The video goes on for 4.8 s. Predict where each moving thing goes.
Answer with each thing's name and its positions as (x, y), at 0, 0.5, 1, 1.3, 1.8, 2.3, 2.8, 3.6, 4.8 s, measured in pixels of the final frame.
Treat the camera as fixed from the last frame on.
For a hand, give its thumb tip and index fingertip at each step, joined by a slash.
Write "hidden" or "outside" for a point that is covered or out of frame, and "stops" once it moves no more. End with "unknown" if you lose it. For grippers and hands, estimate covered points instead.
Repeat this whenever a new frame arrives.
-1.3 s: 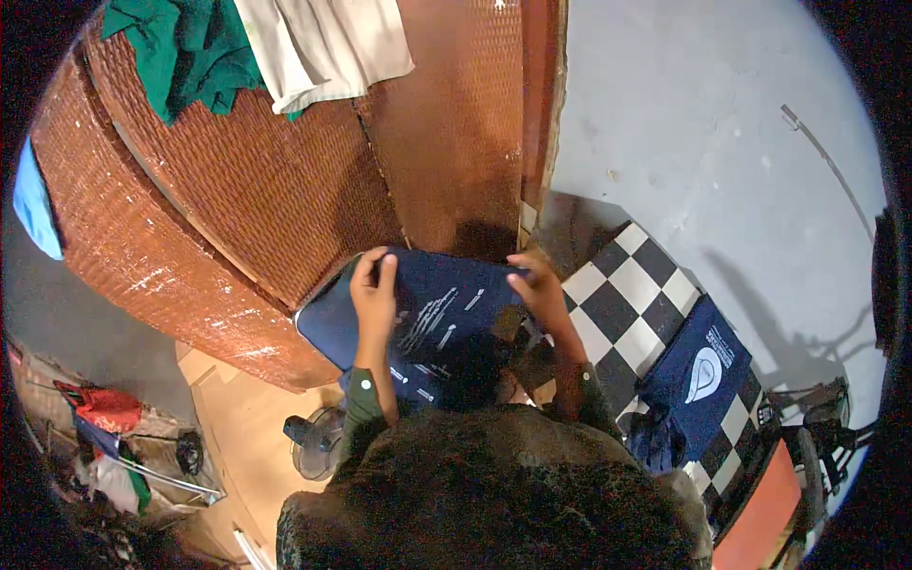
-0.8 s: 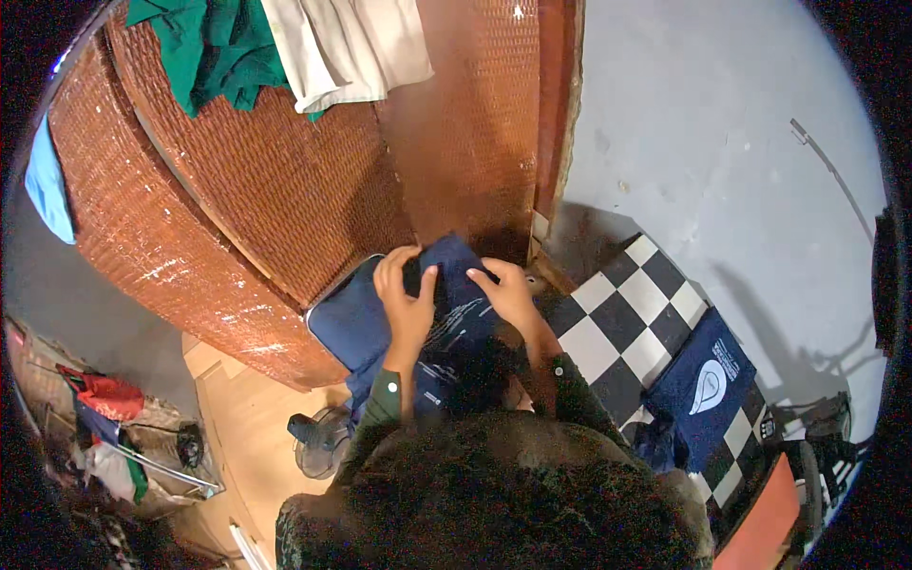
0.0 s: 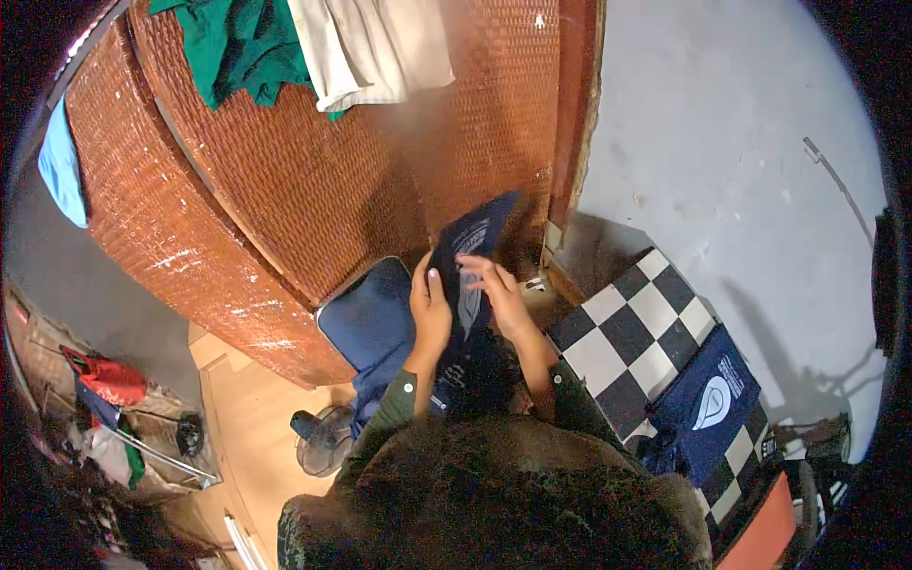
navy printed tote bag: (469, 292) (453, 312) (467, 358) (475, 387) (508, 410) (586, 485) (648, 559) (697, 562) outside
left hand: (437, 269)/(432, 253) (382, 271)/(391, 260) (386, 309)/(399, 321) (399, 333)/(405, 346) (448, 348)/(451, 360) (549, 415)/(546, 416) (649, 492)/(645, 486) (727, 499)/(725, 491) (727, 545)/(726, 541)
right hand: (485, 262)/(461, 258) (535, 265)/(535, 269) (558, 289)/(551, 296) (569, 335)/(563, 342) (606, 392)/(595, 394) (670, 474)/(663, 488) (711, 559)/(712, 559) outside outside

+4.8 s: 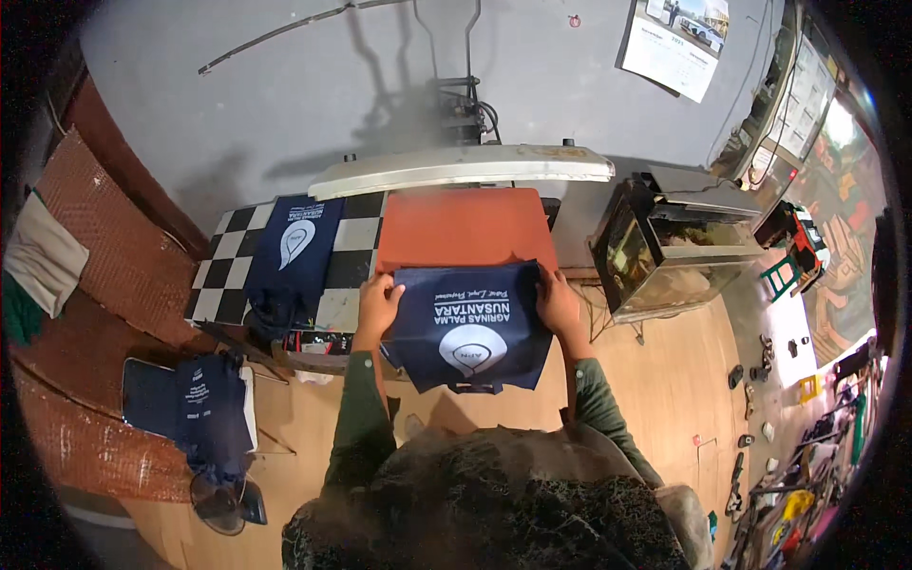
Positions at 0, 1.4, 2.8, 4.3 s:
navy printed tote bag: (470, 339) (470, 328) (468, 290) (471, 265)
left hand: (403, 289)/(391, 289) (397, 337)/(389, 331) (407, 302)/(393, 283) (404, 276)/(396, 264)
right hand: (541, 286)/(545, 271) (555, 330)/(560, 324) (548, 297)/(552, 283) (547, 276)/(554, 264)

